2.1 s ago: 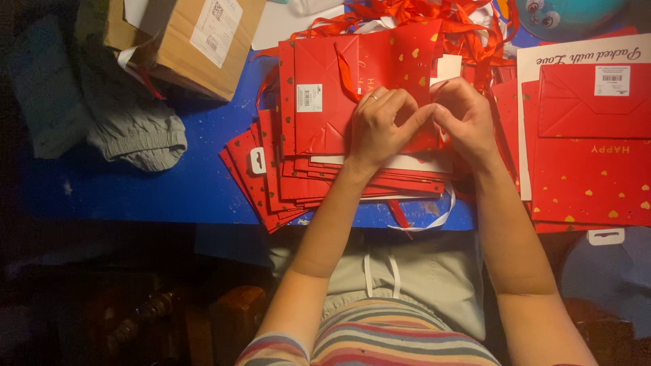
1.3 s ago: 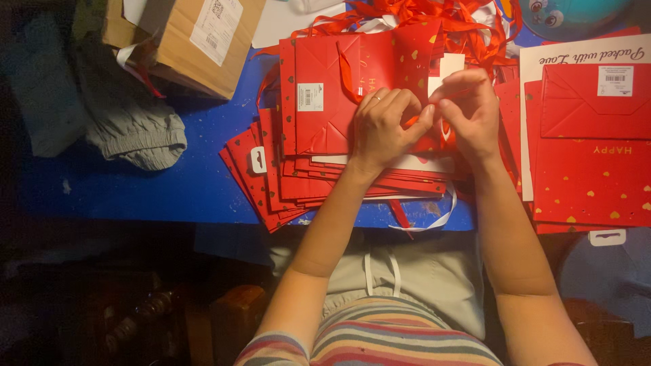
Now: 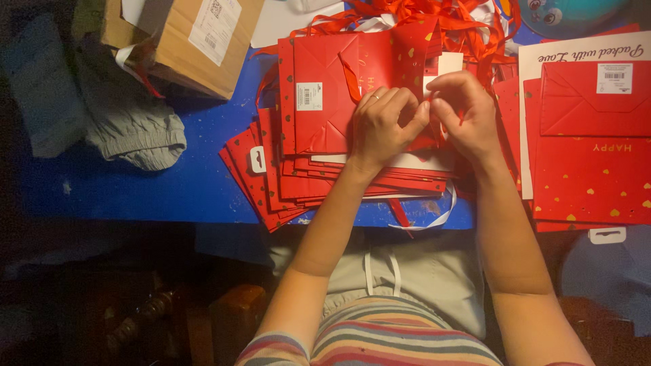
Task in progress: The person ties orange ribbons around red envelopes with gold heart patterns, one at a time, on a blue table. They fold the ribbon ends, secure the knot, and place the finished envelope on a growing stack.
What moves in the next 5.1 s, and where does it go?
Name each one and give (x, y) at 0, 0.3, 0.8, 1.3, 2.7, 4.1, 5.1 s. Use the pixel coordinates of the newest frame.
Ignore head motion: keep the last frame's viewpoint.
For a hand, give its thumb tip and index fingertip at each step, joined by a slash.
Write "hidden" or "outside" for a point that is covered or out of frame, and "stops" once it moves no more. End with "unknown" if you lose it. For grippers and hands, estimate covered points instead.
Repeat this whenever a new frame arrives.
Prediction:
red-orange ribbon handle: (351, 79) (352, 79) (361, 85) (446, 120) (444, 112) (446, 125) (448, 108)
left hand: (427, 107)/(409, 113) (427, 106)/(410, 112) (428, 105)/(411, 112) (429, 107)/(410, 112) (415, 94)/(404, 108) (423, 108)/(415, 108) (452, 121)/(420, 86)
right hand: (436, 100)/(438, 90) (432, 100)/(434, 96) (430, 102)/(432, 97) (432, 102)/(433, 97) (441, 91)/(444, 89) (449, 85)/(450, 87) (467, 75)/(513, 28)

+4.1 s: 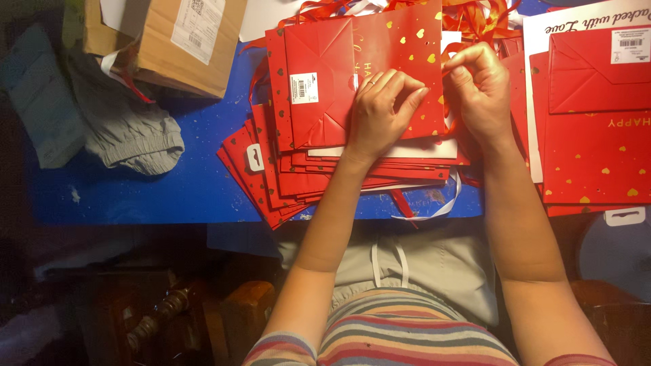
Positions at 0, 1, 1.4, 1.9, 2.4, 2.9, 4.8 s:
red gift bag with barcode sticker: (364, 79) (361, 93) (354, 107) (364, 101) (412, 97) (595, 114) (596, 158)
red Valentine's Day gift bag with small hearts: hidden hidden hidden hidden hidden (344, 77) (342, 107)
red-orange ribbon handle: (450, 107) (451, 89) (451, 89) hidden hidden hidden hidden
left hand: (425, 91)/(416, 91) (456, 102)/(420, 67) (444, 84)/(421, 57) outside outside (453, 150)/(439, 111) (438, 169)/(414, 119)
right hand: (452, 64)/(453, 65) (470, 52)/outside (490, 37)/(495, 15) (404, 77)/(432, 57) (444, 103)/(457, 81) (640, 172)/(639, 161) (499, 60)/(497, 49)

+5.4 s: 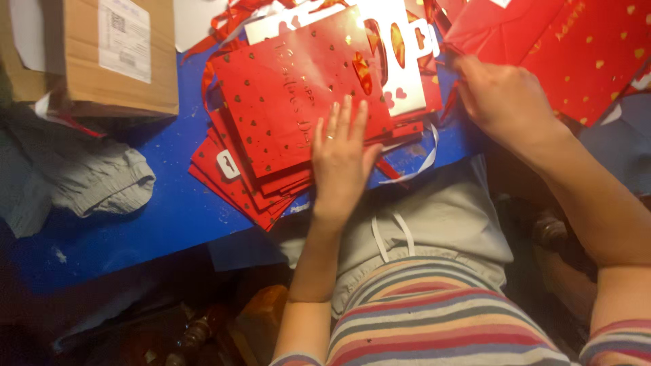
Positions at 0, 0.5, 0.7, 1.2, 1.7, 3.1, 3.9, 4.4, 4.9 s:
red Valentine's Day gift bag with small hearts: (300, 91) (301, 104) (302, 101) (272, 87) (272, 87) (298, 108) (316, 138) (301, 114) (300, 107)
white satin ribbon: (426, 163) (426, 163) (426, 163) (454, 97) hidden (483, 61) stops
red satin ribbon: (451, 102) (450, 76) (424, 156) (444, 82) (415, 38) outside hidden hidden hidden
left hand: (381, 147)/(363, 99) (386, 159)/(387, 156) (388, 160)/(383, 160) (417, 115)/(417, 108) (419, 55)/(415, 47) (430, 65)/(413, 14) (432, 113)/(419, 89) (353, 60)/(346, 51) (354, 73)/(342, 85)
right hand: (459, 87)/(465, 69) (463, 79)/(473, 70) (448, 159)/(430, 137) (442, 92)/(436, 78) (435, 49)/(415, 36) outside (313, 32)/outside outside/(360, 1) (374, 2)/(362, 9)

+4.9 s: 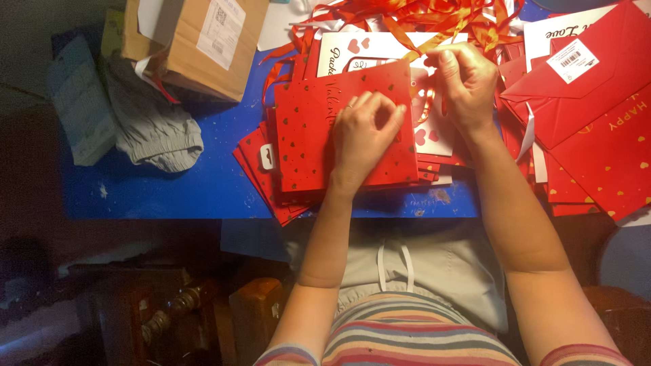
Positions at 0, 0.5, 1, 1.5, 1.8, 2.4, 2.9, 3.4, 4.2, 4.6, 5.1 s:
red Valentine's Day gift bag with small hearts: (346, 126) (357, 105) (360, 106) (359, 108) (357, 106) (358, 105) (358, 109) stops
orange satin ribbon handle: hidden hidden hidden (419, 83) (410, 107) (406, 99) (400, 99) (399, 104) (397, 100) stops
left hand: (404, 109)/(389, 116) (424, 87)/(410, 90) (422, 104)/(409, 106) (409, 92)/(410, 78) (408, 90)/(408, 82) (408, 89)/(407, 81) (404, 79)/(400, 73) (403, 82)/(395, 80) (406, 81)/(397, 82) (409, 87)/(406, 78) (412, 84)/(405, 72)
right hand: (441, 52)/(428, 54) (424, 74)/(426, 53) (417, 103)/(412, 73) (429, 88)/(427, 76) (434, 89)/(431, 87) (445, 72)/(442, 72) (429, 80)/(427, 76) (426, 82)/(427, 80) stops

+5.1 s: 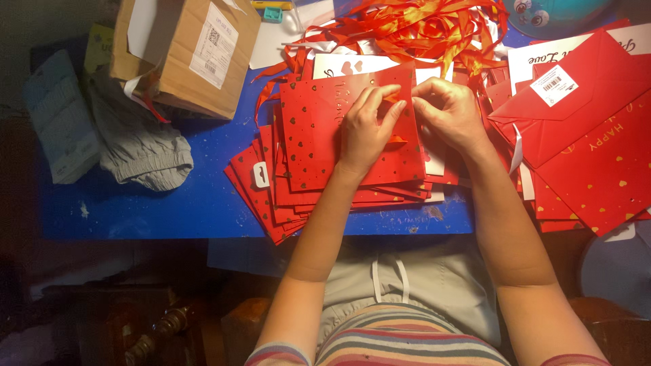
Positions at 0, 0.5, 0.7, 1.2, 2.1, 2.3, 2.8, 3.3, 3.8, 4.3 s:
orange satin ribbon handle: (392, 122) (388, 118) (389, 118) (390, 117) (388, 124) (389, 125) (388, 125) (386, 130) (383, 128) (375, 127)

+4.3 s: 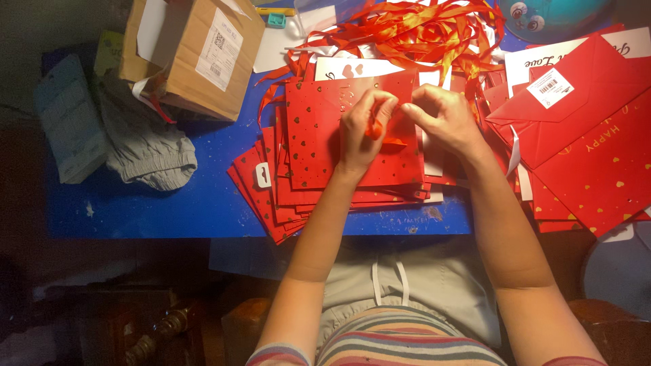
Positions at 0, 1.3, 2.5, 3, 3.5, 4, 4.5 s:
orange satin ribbon handle: (375, 130) (330, 116) (331, 115) (335, 113) (333, 114) stops
left hand: (395, 99)/(390, 99) (413, 147)/(407, 143) (417, 152)/(408, 150) stops
right hand: (409, 107)/(412, 102) (439, 151)/(427, 136) (433, 148)/(432, 141) (434, 146)/(434, 136) (430, 152)/(429, 145) (429, 154)/(429, 146) (429, 158)/(426, 148)

